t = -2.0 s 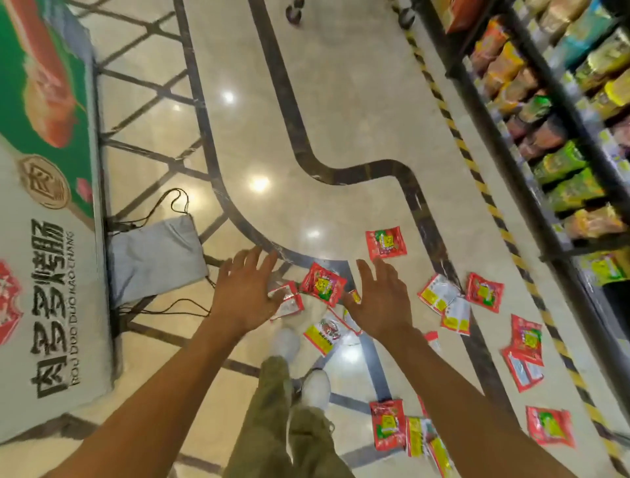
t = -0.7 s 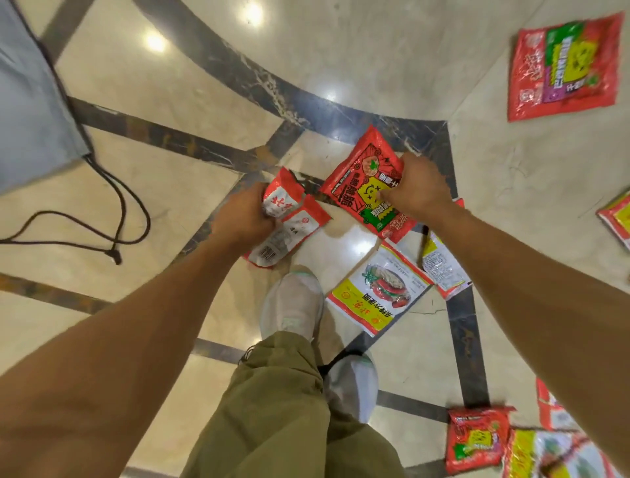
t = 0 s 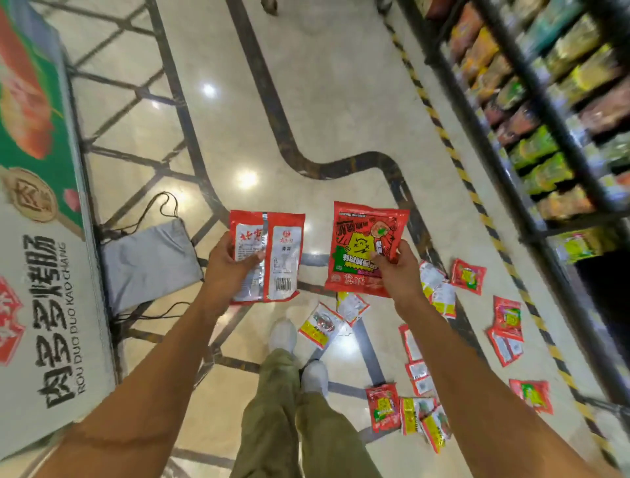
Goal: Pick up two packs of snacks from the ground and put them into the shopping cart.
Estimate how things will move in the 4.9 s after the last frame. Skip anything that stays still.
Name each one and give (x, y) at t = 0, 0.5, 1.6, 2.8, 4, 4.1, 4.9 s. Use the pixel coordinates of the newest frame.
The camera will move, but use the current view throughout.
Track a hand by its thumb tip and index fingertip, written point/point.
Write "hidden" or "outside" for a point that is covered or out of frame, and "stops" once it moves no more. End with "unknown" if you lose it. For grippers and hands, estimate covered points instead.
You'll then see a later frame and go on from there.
red and silver snack pack: (268, 256) (483, 254) hidden hidden outside outside outside
red snack pack with yellow cartoon: (366, 248) outside hidden hidden outside outside outside
left hand: (267, 255)/(255, 236) (448, 205)/(417, 117) unknown
right hand: (372, 257)/(379, 240) outside unknown

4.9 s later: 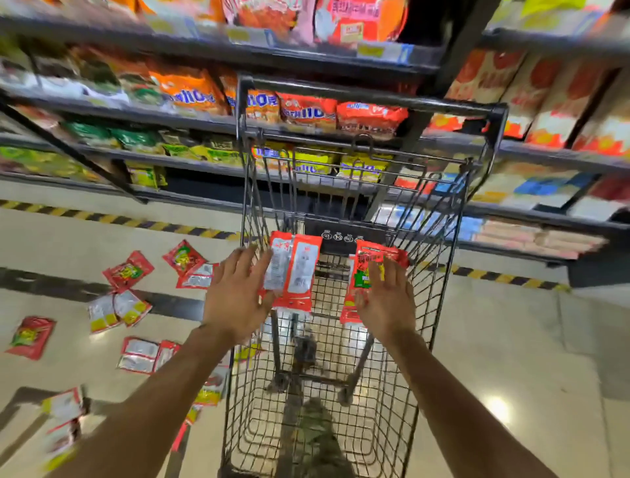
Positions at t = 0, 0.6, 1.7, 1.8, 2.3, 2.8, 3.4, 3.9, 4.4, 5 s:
white and yellow noodle pack: hidden hidden (54, 450) (54, 450) (54, 450) (54, 450) (51, 453) outside outside outside
white and yellow noodle pack: hidden hidden (64, 403) (64, 403) (64, 403) (64, 403) (63, 411) outside outside hidden
left hand: (276, 286)/(265, 250) outside outside outside outside (9, 462)/outside (45, 458)/(37, 462) outside outside unknown
right hand: (357, 292)/(375, 261) outside outside outside outside (23, 433)/(26, 408) (58, 420)/(66, 402) outside outside unknown

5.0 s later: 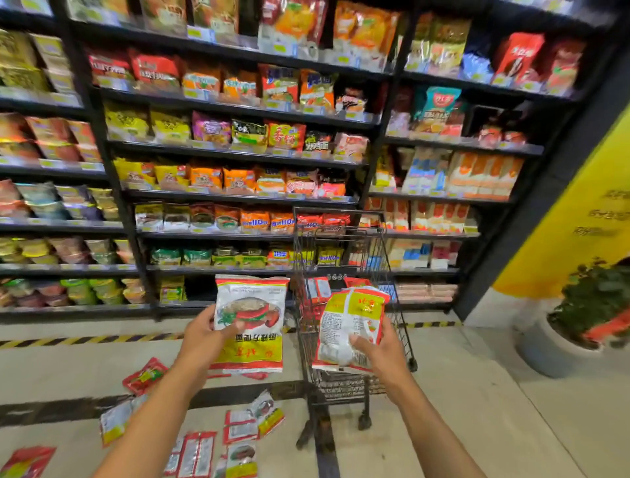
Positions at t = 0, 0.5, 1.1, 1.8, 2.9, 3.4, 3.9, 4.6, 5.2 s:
white and yellow noodle pack: (249, 323) (327, 280) (332, 253) (332, 257) (316, 284) stops
white and yellow noodle pack: (349, 329) (400, 292) (386, 255) (369, 264) (363, 284) stops
left hand: (245, 320)/(237, 305) (325, 274)/(317, 265) (329, 250)/(325, 244) (330, 257)/(327, 252) (326, 284)/(317, 270) (304, 269)/(290, 262) (195, 375)/(163, 357) outside outside
right hand: (352, 341)/(361, 312) (402, 300)/(411, 283) (388, 259)/(393, 248) (371, 264)/(372, 258) (368, 276)/(366, 269) (329, 260)/(329, 252) (246, 327)/(242, 300) (81, 398)/(83, 358) outside

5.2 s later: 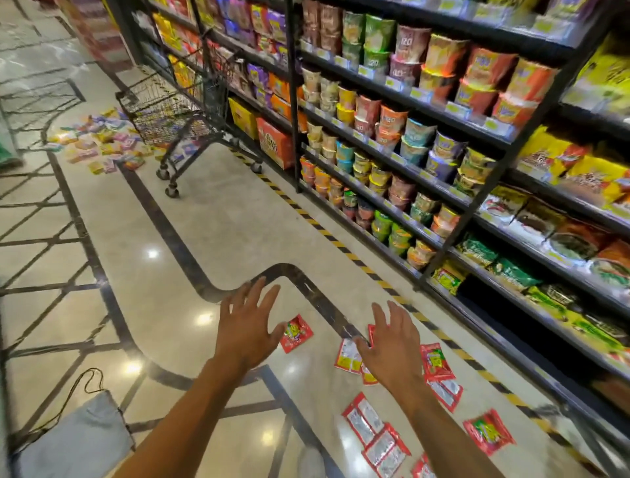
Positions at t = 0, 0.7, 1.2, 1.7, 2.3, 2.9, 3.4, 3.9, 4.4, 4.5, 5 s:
red snack pack with yellow cartoon: (294, 333) (294, 333) (294, 333) (294, 333) (294, 334) (303, 310) (366, 246) (533, 412) outside hidden outside
white and yellow noodle pack: (349, 355) (349, 355) (349, 355) (349, 355) (340, 355) (340, 335) (402, 311) outside hidden hidden hidden
left hand: (291, 321)/(278, 285) (312, 258)/(311, 245) (319, 297)/(319, 287) (303, 333)/(303, 321) (294, 332)/(288, 322) (304, 309)/(305, 305) (370, 242)/(370, 242) (529, 409)/(547, 390) outside unknown
right hand: (354, 337)/(375, 309) (357, 276)/(375, 271) (355, 318)/(367, 312) (345, 346)/(360, 341) (337, 347)/(351, 350) (340, 323)/(353, 329) (407, 304)/(427, 307) outside unknown

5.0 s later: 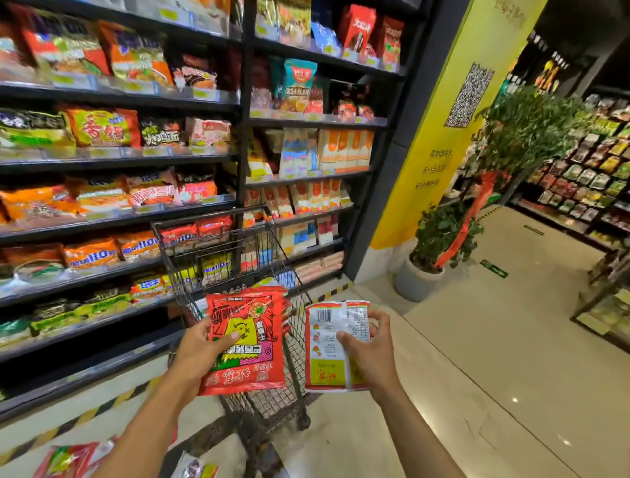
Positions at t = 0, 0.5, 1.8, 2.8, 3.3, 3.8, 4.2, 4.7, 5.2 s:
red snack pack with yellow cartoon: (243, 340) (254, 294) (240, 366) (238, 377) stops
white and yellow noodle pack: (338, 346) (312, 294) (286, 351) stops
left hand: (241, 335)/(236, 322) (249, 297)/(244, 291) (233, 364)/(224, 367) (186, 401)/(151, 394) outside outside outside outside outside
right hand: (340, 337)/(362, 318) (313, 287)/(324, 273) (283, 336)/(283, 329) (228, 350)/(221, 323) outside/(127, 475) outside outside outside outside

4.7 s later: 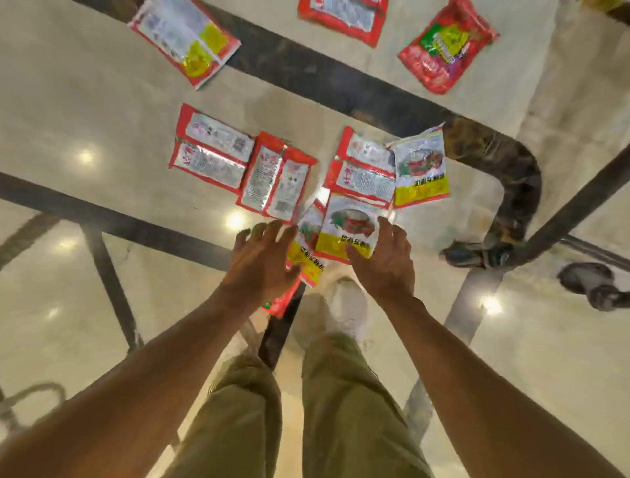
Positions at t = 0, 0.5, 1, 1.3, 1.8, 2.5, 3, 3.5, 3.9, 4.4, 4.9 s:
white and yellow noodle pack: (308, 246) (308, 246) (300, 263) (261, 284) hidden hidden hidden hidden hidden outside outside
white and yellow noodle pack: (348, 229) (351, 229) (346, 248) (368, 279) hidden hidden hidden hidden hidden outside outside
left hand: (300, 267)/(294, 227) (315, 241)/(302, 219) (306, 252)/(301, 240) (265, 263)/(248, 240) unknown
right hand: (349, 247)/(380, 223) (351, 221)/(369, 228) (346, 246)/(358, 246) (377, 284)/(400, 265) unknown

